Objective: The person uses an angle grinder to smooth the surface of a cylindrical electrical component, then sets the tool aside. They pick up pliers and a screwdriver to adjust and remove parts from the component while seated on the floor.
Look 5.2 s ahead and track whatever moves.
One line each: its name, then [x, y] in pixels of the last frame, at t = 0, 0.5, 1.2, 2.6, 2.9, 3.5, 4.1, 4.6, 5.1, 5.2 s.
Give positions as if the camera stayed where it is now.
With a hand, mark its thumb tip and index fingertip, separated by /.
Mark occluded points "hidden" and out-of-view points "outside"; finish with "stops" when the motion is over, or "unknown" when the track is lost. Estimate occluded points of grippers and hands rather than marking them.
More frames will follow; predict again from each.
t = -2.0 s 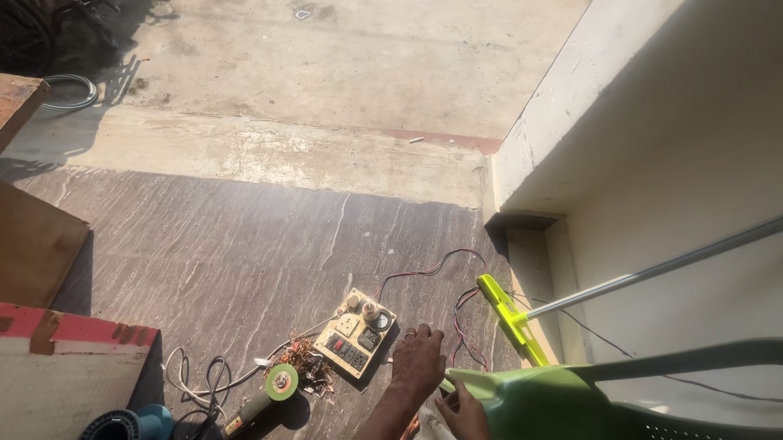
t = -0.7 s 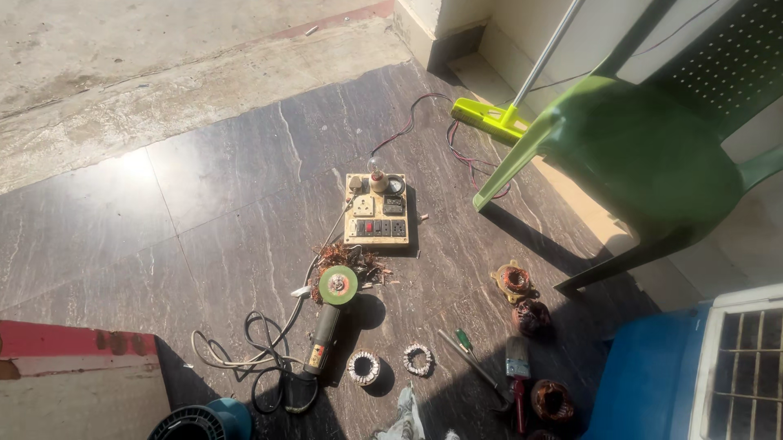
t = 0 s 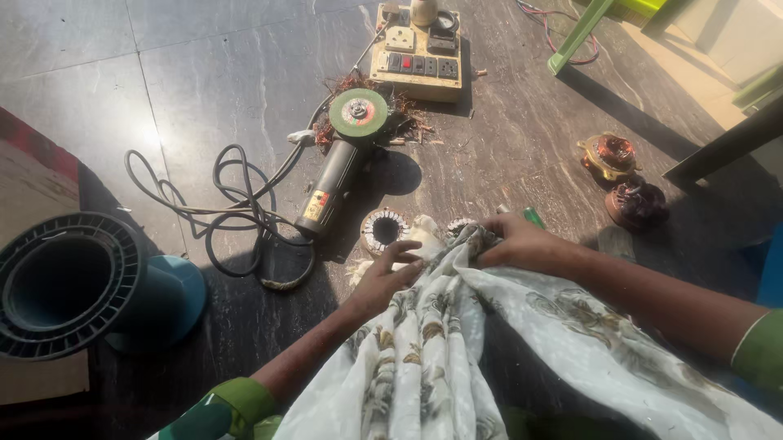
stator core with white-tipped slots: [384, 231] [384, 231] [384, 231] [384, 231] [382, 226] [387, 236] [383, 234] [382, 234] [379, 260] [379, 260]
white ring of cut windings: [461, 227] [461, 227] [461, 227] [461, 227] [461, 227] [465, 236] [438, 241] [437, 235] [441, 245] [439, 248]
left hand: [420, 262]/[421, 244] outside/[428, 417] outside [372, 274]/[371, 253] [413, 239]/[410, 205] [401, 295]/[401, 237] [397, 288]/[390, 227] [388, 284]/[390, 226] [388, 278]/[382, 257] [386, 279]/[383, 258]
right hand: [469, 273]/[459, 252] [509, 243]/[502, 228] [476, 285]/[459, 263] [397, 419]/[382, 397] [389, 380]/[386, 348] [432, 257]/[448, 219] [406, 274]/[414, 226] [409, 280]/[417, 226] [440, 266]/[434, 244] [440, 266]/[432, 246]

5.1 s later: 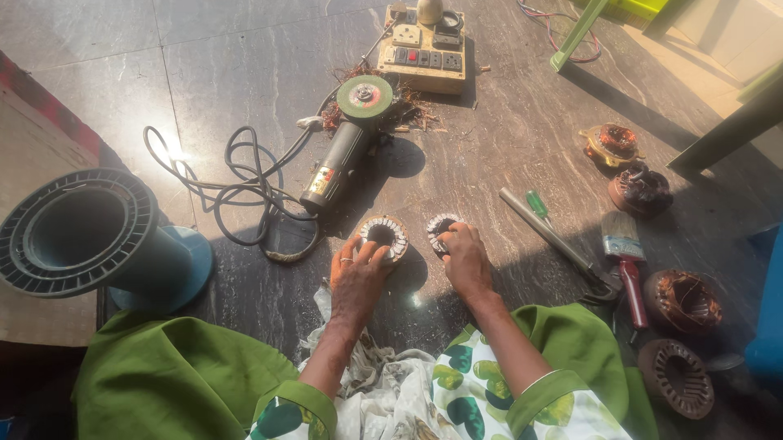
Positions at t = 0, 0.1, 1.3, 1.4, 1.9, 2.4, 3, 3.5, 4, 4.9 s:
stator core with white-tipped slots: [382, 238] [382, 239] [383, 239] [382, 238] [383, 239] [392, 248] [397, 249] [385, 247] [394, 249] [403, 244]
white ring of cut windings: [444, 232] [442, 235] [428, 237] [426, 241] [434, 241] [434, 241] [434, 241] [434, 241] [427, 244] [436, 240]
left hand: [392, 265]/[386, 244] [390, 267]/[386, 245] [380, 267]/[377, 251] [377, 271]/[376, 254] [377, 277]/[380, 254] [382, 272]/[378, 255] [387, 266]/[372, 239] [372, 263]/[362, 244] [375, 263]/[372, 237] [411, 250]/[403, 219]
right hand: [444, 257]/[437, 235] [444, 258]/[436, 237] [430, 257]/[429, 242] [427, 266]/[423, 251] [400, 271]/[386, 248] [408, 263]/[413, 237] [382, 281]/[413, 242] [375, 279]/[398, 238] [430, 283]/[433, 240] [443, 275]/[438, 241]

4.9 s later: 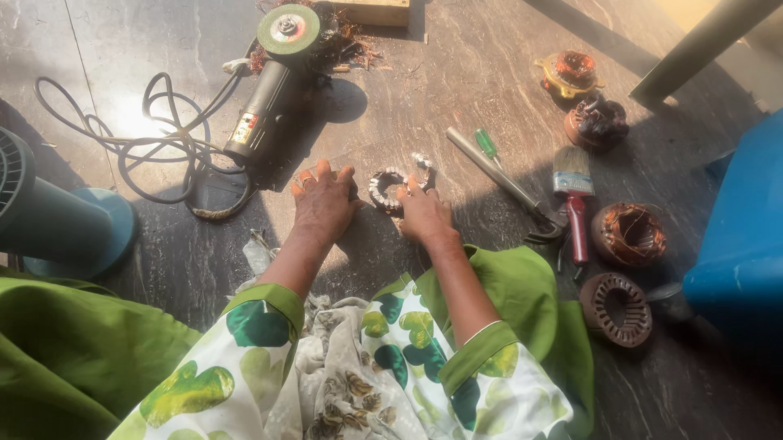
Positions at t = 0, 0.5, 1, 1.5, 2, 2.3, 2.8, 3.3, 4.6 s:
stator core with white-tipped slots: [343, 193] [346, 192] [368, 207] [375, 201] [353, 203] [352, 205] stops
white ring of cut windings: [390, 189] [389, 191] [408, 200] [408, 196] [404, 192] [397, 186] stops
left hand: [365, 202]/[355, 170] [367, 207]/[358, 177] [380, 221]/[379, 197] [381, 212]/[385, 196] [372, 218]/[365, 185] [372, 221]/[362, 183] [372, 217]/[356, 185] stops
right hand: [403, 226]/[397, 191] [403, 220]/[400, 182] [432, 230]/[419, 195] [435, 229]/[419, 184] [429, 245]/[415, 189] [429, 236]/[409, 183] [425, 231]/[406, 183] stops

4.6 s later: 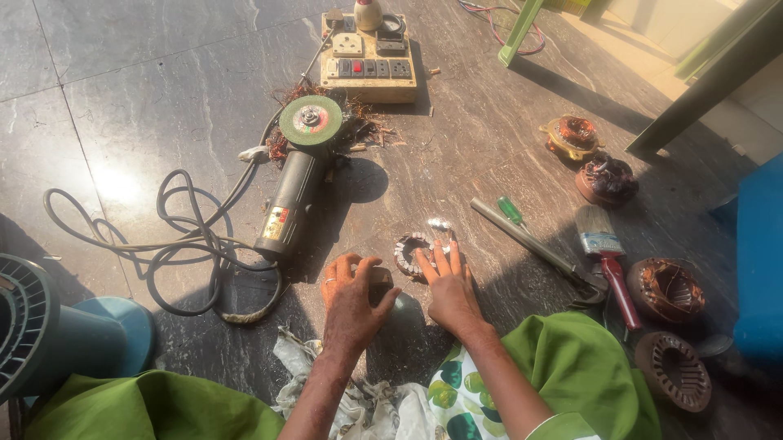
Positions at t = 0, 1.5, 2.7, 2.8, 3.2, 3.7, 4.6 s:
stator core with white-tipped slots: [372, 284] [371, 301] [378, 292] [375, 293] [374, 296] [370, 298] [367, 298]
white ring of cut windings: [415, 254] [424, 275] stops
red-handled paintbrush: [606, 255] [606, 255] [606, 255] [606, 255] [596, 243] [572, 237] [521, 191]
left hand: [399, 291]/[379, 261] [369, 276]/[369, 286] [372, 296]/[351, 278] [375, 297]/[350, 278] [370, 301]/[349, 279] [369, 301]/[347, 279] [368, 299]/[342, 281]
right hand: [443, 297]/[419, 248] [385, 323]/[381, 286] [487, 276]/[507, 239] [497, 271]/[521, 237] [558, 278]/[605, 251] [538, 275]/[574, 243] [512, 269]/[522, 247]

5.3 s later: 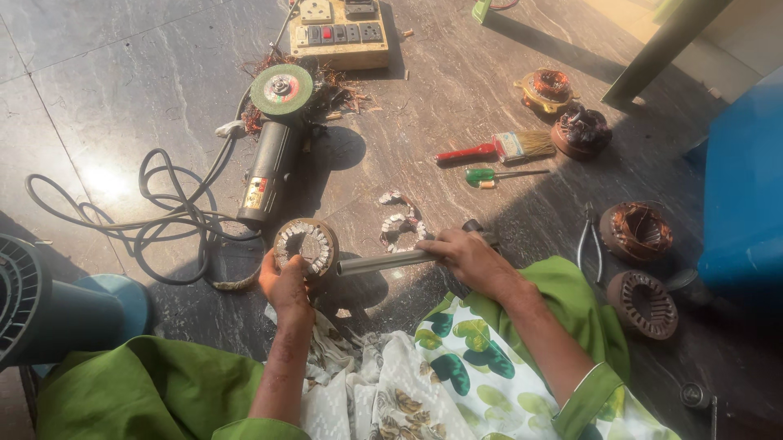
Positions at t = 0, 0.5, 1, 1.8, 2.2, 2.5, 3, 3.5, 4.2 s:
stator core with white-tipped slots: [306, 248] [316, 250] [327, 254] [341, 248] [343, 249] [354, 253] [345, 255] [343, 256] [335, 244]
metal-handled claw hammer: [416, 257] [438, 260] [464, 249] [464, 249] [464, 249] [464, 249] [464, 249] [464, 249] [413, 272]
metal cutting pliers: [590, 240] [590, 240] [590, 212] [590, 214] [569, 221] [553, 227] [531, 225] [547, 216] [547, 216]
left hand: [300, 257]/[289, 239] [311, 259]/[301, 243] [322, 262]/[304, 248] [367, 277]/[327, 219] [363, 277]/[331, 222] [375, 271]/[340, 232] [369, 266]/[330, 239] [366, 268]/[328, 241] [355, 249]/[325, 232]
right hand: [434, 261]/[417, 246] [461, 254]/[445, 249] [550, 228]/[589, 210] [553, 240]/[605, 216] [535, 243]/[591, 211] [536, 218]/[540, 221] [512, 195]/[525, 186] [574, 224]/[626, 200] [463, 246]/[472, 228]

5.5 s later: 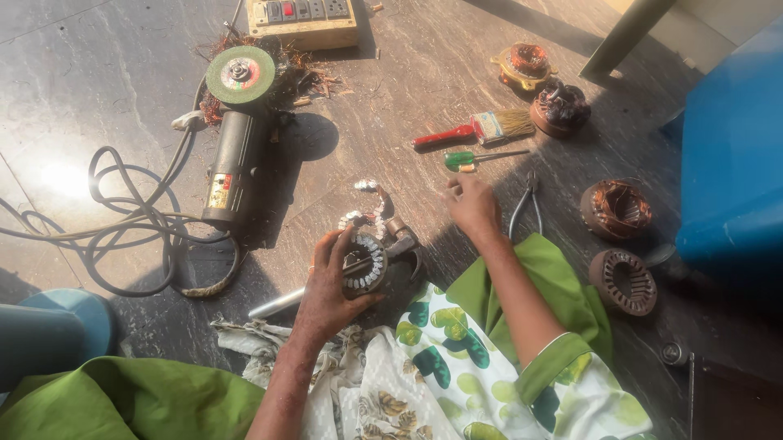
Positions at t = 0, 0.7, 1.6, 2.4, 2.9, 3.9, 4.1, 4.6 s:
stator core with white-tipped slots: [361, 264] [367, 265] [376, 251] [323, 241] [334, 235] [343, 225] [343, 231] [347, 240]
green-handled screwdriver: [477, 158] [466, 136] [491, 184] [452, 212] stops
metal cutting pliers: [529, 202] [529, 202] [529, 202] [528, 197] [530, 143] [381, 279] [377, 283] [376, 293]
left hand: [382, 302]/[352, 225] [390, 300]/[356, 226] [394, 288]/[357, 216] [334, 234]/[315, 233] [341, 233]/[327, 227] [341, 236]/[329, 213] [338, 238]/[333, 217] [335, 237]/[341, 228]
right hand: [440, 194]/[450, 182] [455, 136]/[465, 123] [475, 185]/[488, 164] [507, 212]/[546, 191] [524, 182]/[536, 155] [404, 303]/[391, 285] [411, 306]/[394, 292] [410, 317]/[392, 307]

